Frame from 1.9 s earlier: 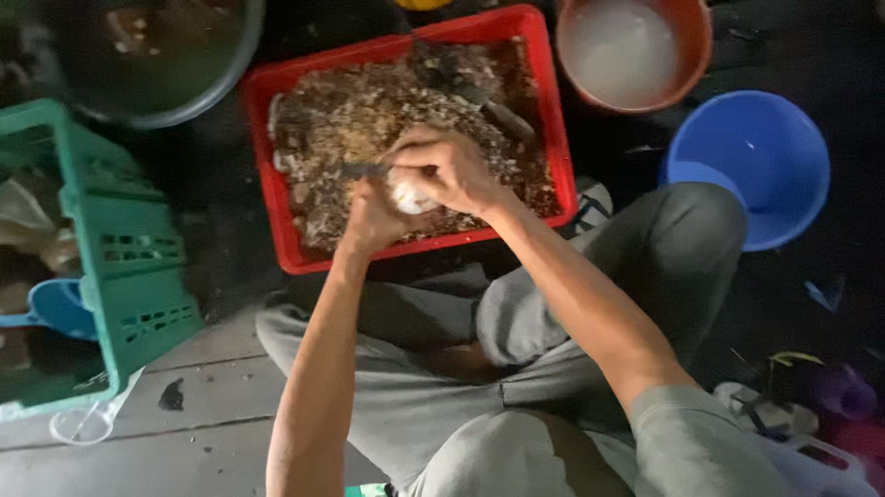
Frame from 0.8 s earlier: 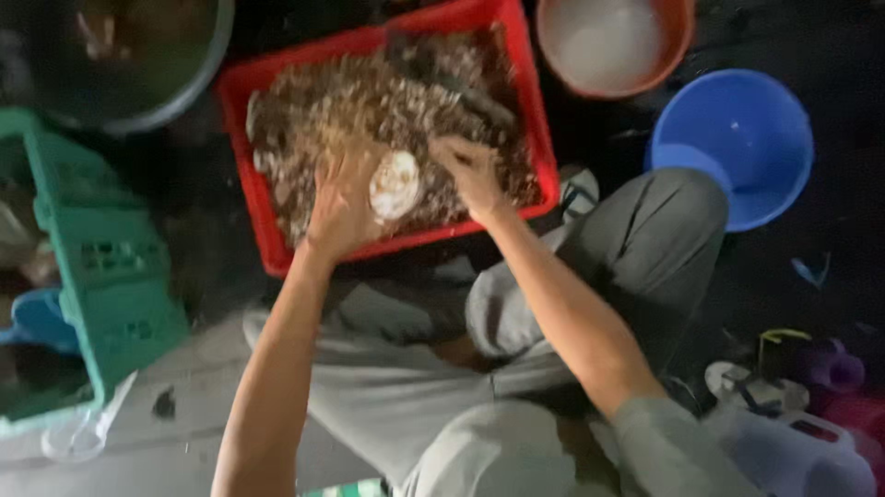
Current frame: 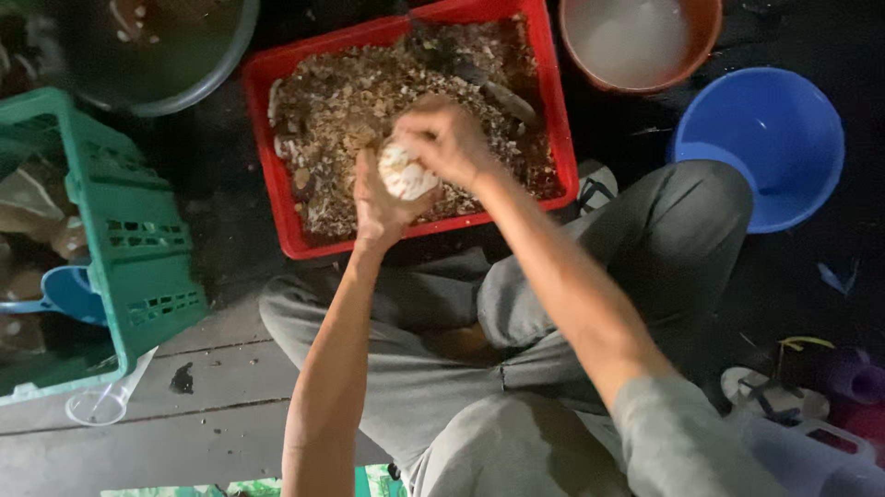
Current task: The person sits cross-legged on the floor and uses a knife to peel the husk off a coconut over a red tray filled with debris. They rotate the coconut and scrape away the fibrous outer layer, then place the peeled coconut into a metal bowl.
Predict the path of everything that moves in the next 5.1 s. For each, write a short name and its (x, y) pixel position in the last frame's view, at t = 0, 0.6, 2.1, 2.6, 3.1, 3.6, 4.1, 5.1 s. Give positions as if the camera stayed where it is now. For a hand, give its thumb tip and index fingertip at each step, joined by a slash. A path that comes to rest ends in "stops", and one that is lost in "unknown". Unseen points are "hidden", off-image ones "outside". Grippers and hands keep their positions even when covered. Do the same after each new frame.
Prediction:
small dark-bladed knife: (397, 133) (394, 135) (420, 140) (430, 140) (447, 128) (440, 126) (433, 123) (388, 149)
left hand: (383, 225)/(383, 155) (429, 178)/(394, 147) (432, 191)/(354, 156) (433, 189)/(382, 154) (429, 218)/(388, 128) (437, 185)/(380, 139) (441, 190)/(377, 139) (442, 203)/(402, 148)
right hand: (392, 142)/(392, 141) (407, 151)/(399, 142) (419, 160)/(413, 145) (427, 153)/(426, 137) (459, 142)/(453, 131) (398, 162)/(405, 173) (443, 136)/(437, 134) (411, 149)/(408, 148)

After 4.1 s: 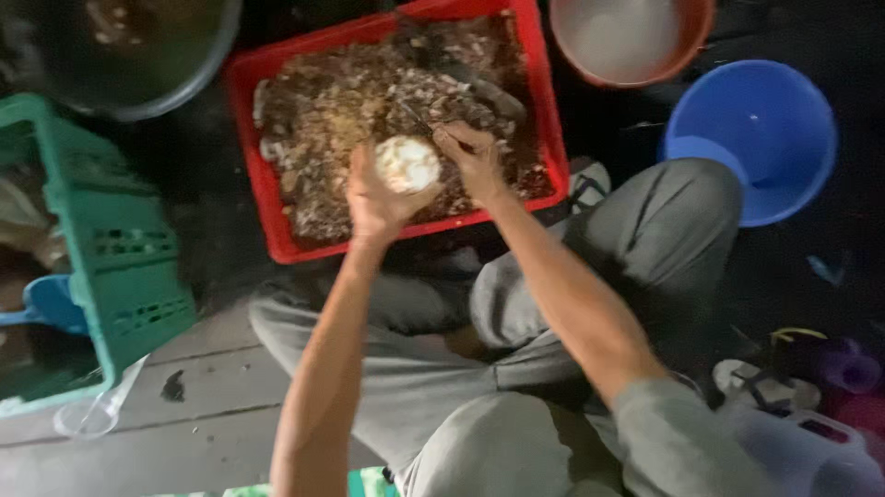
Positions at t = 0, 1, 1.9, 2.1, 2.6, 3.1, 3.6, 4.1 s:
white and brown coconut: (407, 164) (409, 185) (413, 180) (414, 179) (418, 170) (404, 175) (404, 174) (404, 165)
small dark-bladed knife: (430, 127) (385, 154) (417, 139) (417, 143) (429, 139) (373, 153) (376, 174) (382, 169)
left hand: (438, 193)/(375, 143) (439, 206)/(399, 152) (430, 198)/(389, 151) (426, 207)/(385, 157) (434, 200)/(384, 145) (431, 189)/(401, 152) (432, 187)/(413, 166) (423, 177)/(405, 176)
right hand: (440, 140)/(434, 138) (407, 153)/(405, 152) (409, 155)/(406, 150) (416, 155)/(411, 145) (430, 155)/(428, 137) (407, 164)/(404, 161) (409, 167)/(403, 155) (412, 166)/(409, 156)

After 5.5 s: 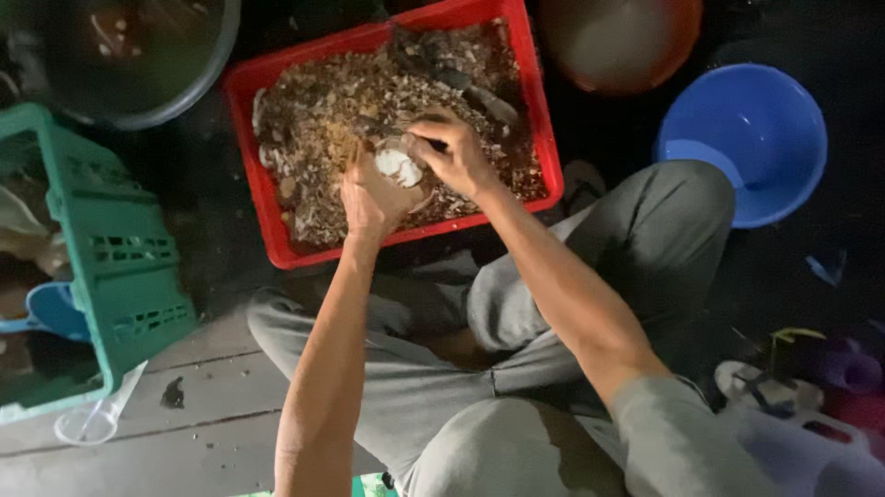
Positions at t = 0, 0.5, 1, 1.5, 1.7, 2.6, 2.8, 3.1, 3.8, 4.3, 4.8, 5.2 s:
small dark-bladed knife: (394, 133) (414, 119) (410, 116) (399, 117) (405, 120) (362, 149) (390, 135) (433, 122) (390, 140) (397, 139) (406, 121) (387, 148)
left hand: (419, 182)/(372, 149) (426, 180)/(371, 139) (432, 183)/(368, 134) (426, 187)/(379, 146) (425, 182)/(383, 144) (418, 183)/(359, 137) (422, 176)/(368, 136) (413, 180)/(363, 141) (421, 175)/(349, 131) (424, 191)/(356, 143) (437, 192)/(359, 139) (438, 194)/(378, 146)
right hand: (399, 152)/(395, 143) (431, 144)/(427, 133) (409, 137)/(405, 126) (401, 138)/(396, 129) (411, 136)/(407, 119) (390, 144)/(389, 137) (393, 147)/(390, 147) (446, 126)/(440, 117) (408, 155)/(397, 141) (404, 153)/(402, 141) (408, 141)/(407, 136) (407, 157)/(406, 153)

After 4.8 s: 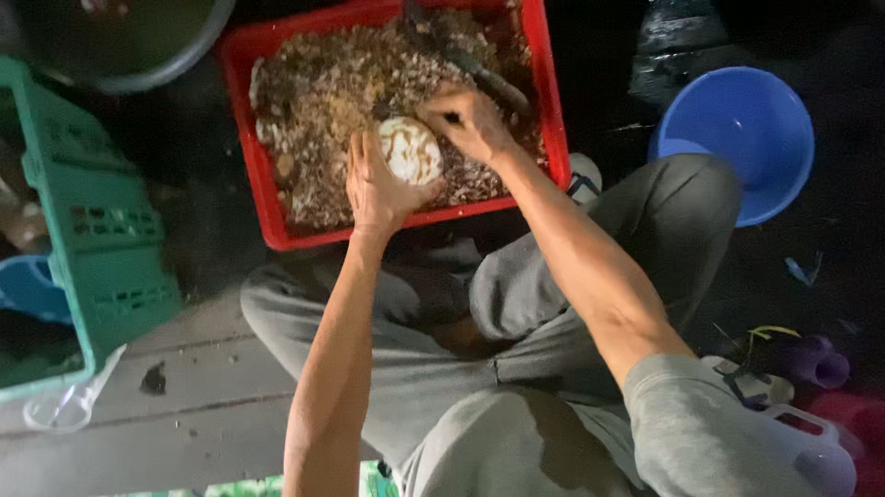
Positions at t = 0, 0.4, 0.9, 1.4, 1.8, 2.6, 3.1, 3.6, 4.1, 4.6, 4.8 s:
white and brown coconut: (411, 152) (403, 158) (406, 151) (402, 165) (411, 170) (410, 157) (408, 162) (405, 167) (407, 163) (405, 173) (410, 156)
small dark-bladed knife: (412, 110) (393, 136) (429, 121) (371, 129) (434, 137) (419, 110) (410, 133) (428, 136) (373, 133) (383, 148) (422, 126)
left hand: (440, 185)/(362, 126) (441, 187)/(381, 135) (425, 193)/(360, 134) (427, 189)/(374, 134) (431, 212)/(401, 126) (432, 189)/(392, 126) (440, 189)/(383, 135) (438, 189)/(380, 137) (445, 183)/(397, 131) (437, 175)/(388, 131) (427, 182)/(369, 126)
right hand: (414, 131)/(412, 126) (414, 146)/(412, 142) (433, 146)/(430, 134) (399, 146)/(397, 135) (450, 131)/(441, 126) (417, 117)/(411, 111) (412, 145)/(408, 140) (448, 144)/(442, 133) (405, 143)/(395, 133) (410, 151)/(408, 144) (427, 137)/(420, 123)

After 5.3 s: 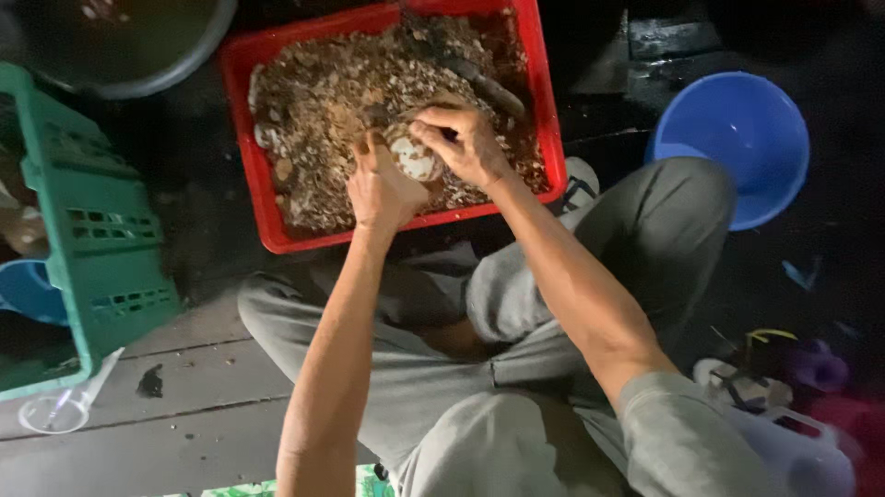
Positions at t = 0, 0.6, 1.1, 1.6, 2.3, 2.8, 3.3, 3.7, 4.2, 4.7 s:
small dark-bladed knife: (402, 119) (405, 138) (373, 138) (430, 135) (393, 129) (390, 127) (431, 120) (439, 123) (408, 113) (380, 152)
left hand: (434, 180)/(370, 126) (424, 170)/(369, 125) (436, 179)/(384, 136) (438, 193)/(360, 119) (437, 184)/(390, 136) (442, 187)/(392, 130) (440, 181)/(379, 122) (432, 188)/(372, 114) (437, 175)/(384, 120) (421, 173)/(383, 158)
right hand: (415, 139)/(410, 133) (424, 147)/(420, 131) (400, 154)/(395, 153) (443, 139)/(439, 143) (416, 135)/(415, 144) (418, 136)/(414, 133) (438, 139)/(433, 123) (453, 135)/(445, 125) (417, 138)/(413, 127) (409, 152)/(404, 137)

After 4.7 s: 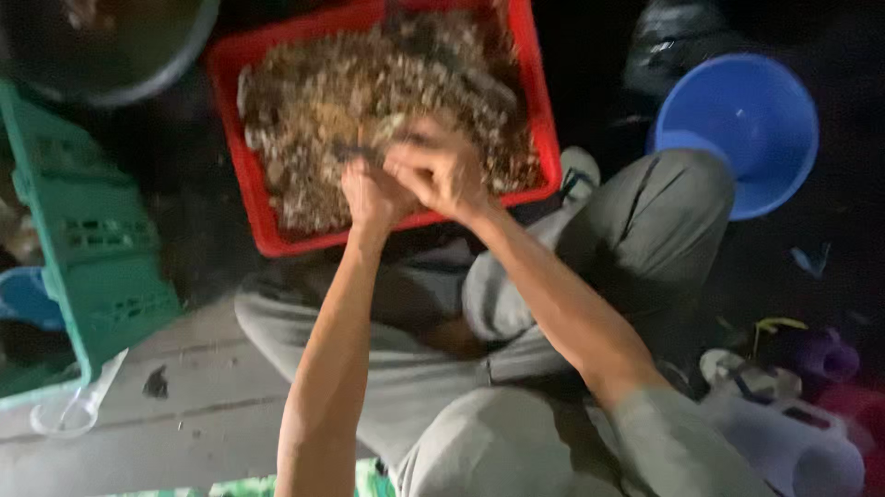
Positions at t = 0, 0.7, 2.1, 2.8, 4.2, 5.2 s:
small dark-bladed knife: (369, 155) (409, 122) (361, 149) (410, 116) (416, 119) (401, 106)
left hand: (415, 172)/(377, 159) (425, 179)/(400, 143) (426, 179)/(387, 124) (421, 166)/(389, 124) (428, 191)/(357, 134) (420, 163)/(374, 126)
right hand: (399, 153)/(393, 138) (409, 137)/(404, 129) (401, 161)/(395, 145) (409, 120)/(403, 109) (424, 131)/(417, 120) (396, 121)/(394, 115)

